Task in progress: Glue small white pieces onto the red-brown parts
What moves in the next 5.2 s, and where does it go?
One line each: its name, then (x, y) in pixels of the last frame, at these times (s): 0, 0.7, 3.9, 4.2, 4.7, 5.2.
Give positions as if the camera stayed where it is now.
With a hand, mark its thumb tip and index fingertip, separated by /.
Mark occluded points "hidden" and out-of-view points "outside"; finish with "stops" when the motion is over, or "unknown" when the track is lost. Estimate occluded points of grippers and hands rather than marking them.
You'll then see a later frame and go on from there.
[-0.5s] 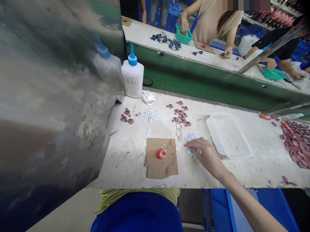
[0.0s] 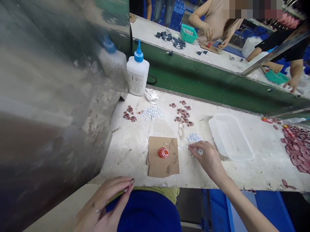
red-brown part: (129, 186) (146, 170) (193, 107) stops
red-brown part: hidden hidden (123, 194) (136, 178) (147, 171) (152, 180)
small white piece: (188, 148) (167, 152) hidden hidden hidden hidden
small white piece: hidden hidden (168, 153) (167, 152) (171, 159) (167, 174)
left hand: (128, 192)/(127, 186) (144, 171)/(149, 166) (123, 197)/(124, 187) (136, 180)/(140, 173) (147, 175)/(152, 166) (156, 182)/(157, 176)
right hand: (191, 146)/(190, 149) (172, 154)/(166, 155) (172, 154)/(171, 155) (172, 154)/(167, 155) (175, 161)/(172, 161) (170, 176)/(168, 177)

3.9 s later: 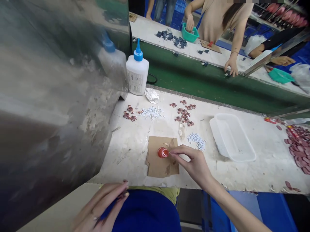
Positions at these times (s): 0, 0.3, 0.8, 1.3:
red-brown part: (122, 193) (135, 178) (146, 171) (151, 181)
small white piece: (168, 153) (167, 152) (171, 159) (166, 174)
left hand: (122, 197)/(123, 186) (135, 180)/(139, 173) (146, 175)/(151, 166) (155, 182)/(156, 176)
right hand: (172, 154)/(171, 155) (172, 154)/(167, 155) (174, 161)/(171, 161) (169, 176)/(167, 177)

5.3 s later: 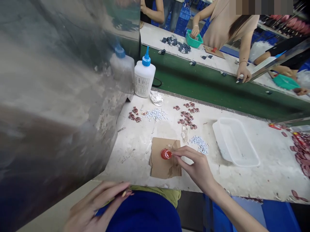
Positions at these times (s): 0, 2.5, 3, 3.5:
small white piece: hidden hidden (187, 142) (173, 154)
right hand: (176, 156)/(172, 156) (197, 136)/(194, 135) (190, 143)/(187, 146) (177, 155)/(175, 156)

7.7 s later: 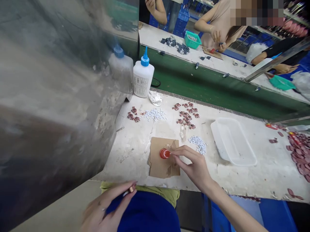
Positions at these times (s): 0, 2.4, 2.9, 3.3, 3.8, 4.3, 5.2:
red-brown part: hidden hidden hidden hidden (142, 165) (140, 168) (158, 176)
small white piece: hidden hidden hidden (189, 146) (186, 146) (170, 152) (166, 173)
right hand: (175, 156)/(171, 157) (206, 145)/(203, 144) (191, 145)/(188, 145) (192, 148)/(190, 148) (187, 147)/(186, 148) (174, 154)/(168, 155) (169, 175)/(167, 174)

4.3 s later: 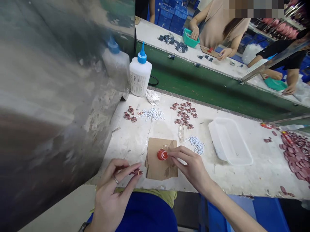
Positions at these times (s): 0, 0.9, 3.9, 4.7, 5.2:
red-brown part: (136, 172) (155, 181) hidden hidden hidden
red-brown part: hidden hidden hidden (146, 168) (156, 173)
small white piece: (168, 153) (164, 178) hidden hidden hidden
small white piece: hidden hidden (182, 147) (166, 154) (163, 170)
left hand: (136, 173)/(141, 167) (158, 183)/(161, 178) (119, 191)/(127, 183) (145, 171)/(147, 167) (157, 176)/(160, 172)
right hand: (173, 156)/(166, 157) (167, 180)/(165, 180) (183, 147)/(182, 150) (172, 157)/(166, 157) (168, 172)/(165, 173)

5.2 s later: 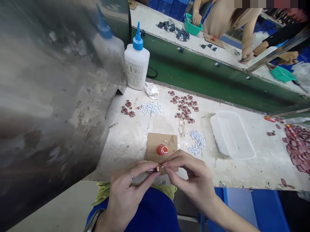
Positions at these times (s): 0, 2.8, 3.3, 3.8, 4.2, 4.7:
red-brown part: hidden hidden hidden (115, 193) (145, 168) (156, 175)
small white piece: hidden (181, 145) (170, 150) (167, 150) (171, 164) (166, 173)
right hand: (167, 169)/(164, 170) (184, 145)/(182, 146) (175, 151)/(170, 151) (174, 152)/(169, 153) (174, 164)/(172, 165) (170, 174)/(165, 174)

